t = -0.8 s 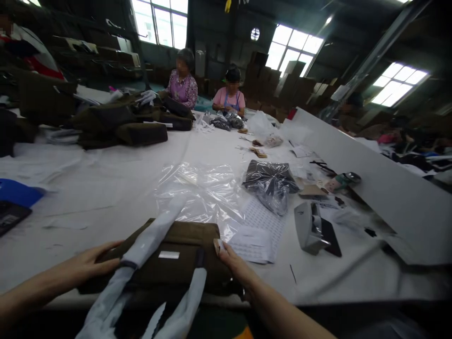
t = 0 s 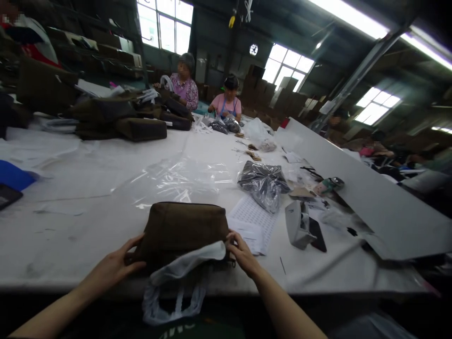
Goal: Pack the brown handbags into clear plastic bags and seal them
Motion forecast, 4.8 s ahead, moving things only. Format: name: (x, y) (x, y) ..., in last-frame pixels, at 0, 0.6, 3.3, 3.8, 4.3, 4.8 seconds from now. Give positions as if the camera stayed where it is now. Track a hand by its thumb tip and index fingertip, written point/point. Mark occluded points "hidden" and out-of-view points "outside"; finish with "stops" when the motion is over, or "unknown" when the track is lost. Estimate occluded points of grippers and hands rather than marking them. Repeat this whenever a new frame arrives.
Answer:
brown handbag with wrapped handles: (185, 237) (181, 227) hidden hidden (184, 225) (184, 225)
clear plastic bag: (177, 186) (177, 186) hidden hidden (191, 172) (192, 166)
left hand: (143, 259)/(144, 234) (179, 238)/(180, 222) unknown
right hand: (228, 245)/(228, 239) (201, 208)/(201, 199) unknown

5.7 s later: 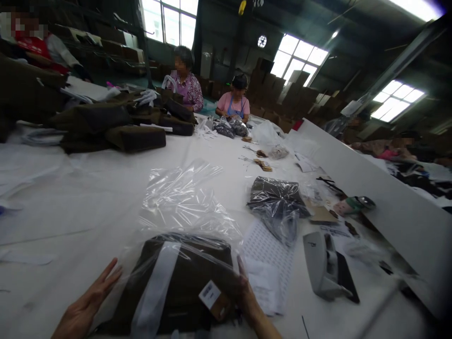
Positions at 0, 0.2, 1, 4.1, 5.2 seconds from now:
brown handbag with wrapped handles: (178, 287) (178, 287) (176, 291) (196, 292) (167, 295)
clear plastic bag: (182, 230) (181, 236) (180, 235) (193, 264) (172, 252)

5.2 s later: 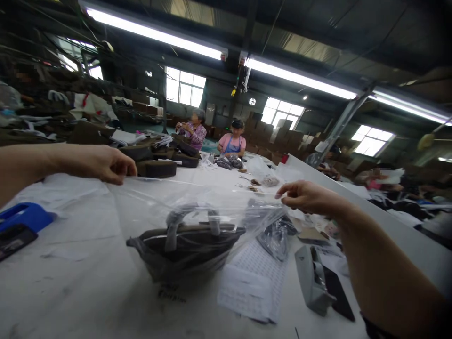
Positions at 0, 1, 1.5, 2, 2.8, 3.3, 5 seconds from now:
brown handbag with wrapped handles: (185, 250) (186, 223) (179, 258) (179, 252) (180, 242) stops
clear plastic bag: (187, 231) (188, 209) (178, 272) (178, 267) (178, 258) stops
folded white sticker sheet: (245, 294) (245, 294) (245, 294) (256, 288) (261, 299) (258, 301) (253, 307)
left hand: (125, 184)/(133, 177) (149, 171)/(150, 173) (146, 271)/(141, 286) unknown
right hand: (280, 203)/(274, 204) (249, 183)/(248, 186) (229, 263)/(225, 277) (278, 302)/(281, 295) (279, 311)/(278, 307) (271, 312)/(273, 308) (275, 311)/(274, 311)

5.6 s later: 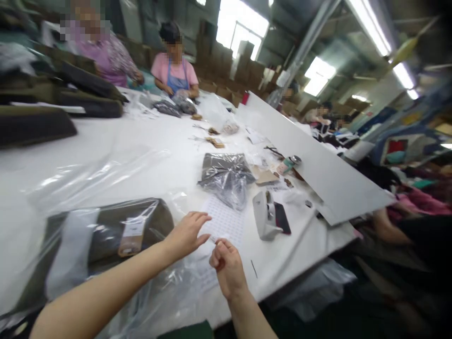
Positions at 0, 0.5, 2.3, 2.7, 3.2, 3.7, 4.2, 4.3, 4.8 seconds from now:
brown handbag with wrapped handles: (102, 243) (132, 246) hidden hidden (114, 247) (102, 254) (98, 236) (79, 209) (98, 216)
clear plastic bag: (109, 259) (134, 260) hidden hidden (123, 224) (115, 226) (96, 207) (74, 179) (120, 231)
small white sticker: (213, 240) outside hidden hidden hidden hidden hidden hidden (8, 230)
left hand: (210, 235)/(214, 220) (5, 288)/(22, 267) unknown
right hand: (221, 244)/(218, 246) (13, 240)/(16, 242) unknown

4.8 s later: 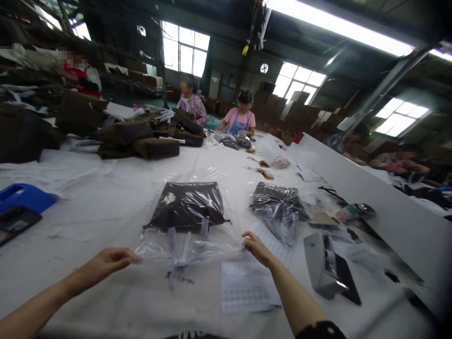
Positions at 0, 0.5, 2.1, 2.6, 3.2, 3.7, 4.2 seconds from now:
brown handbag with wrapped handles: (189, 207) (188, 209) hidden hidden (186, 216) (181, 217) (194, 211)
clear plastic bag: (189, 224) (183, 246) hidden hidden (188, 239) (182, 237) (192, 238)
left hand: (132, 259)/(140, 258) (91, 287)/(127, 269) unknown
right hand: (246, 237)/(246, 234) (165, 320)/(175, 279) (283, 285)/(278, 278) (349, 271)/(352, 272) (267, 242)/(271, 248) (181, 219)/(185, 211) (221, 263)/(213, 260)

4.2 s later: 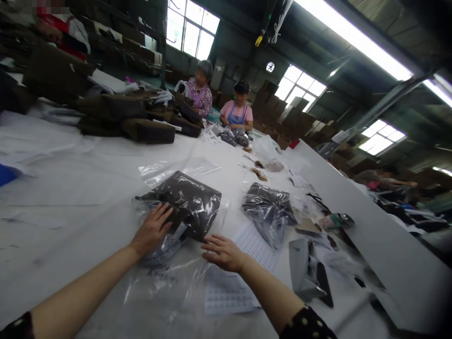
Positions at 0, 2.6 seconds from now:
brown handbag with wrapped handles: (185, 205) (174, 221)
clear plastic bag: (180, 235) (169, 241)
left hand: (170, 223)/(172, 209) (165, 253)/(165, 232)
right hand: (210, 264)/(202, 260) (283, 266)/(286, 274)

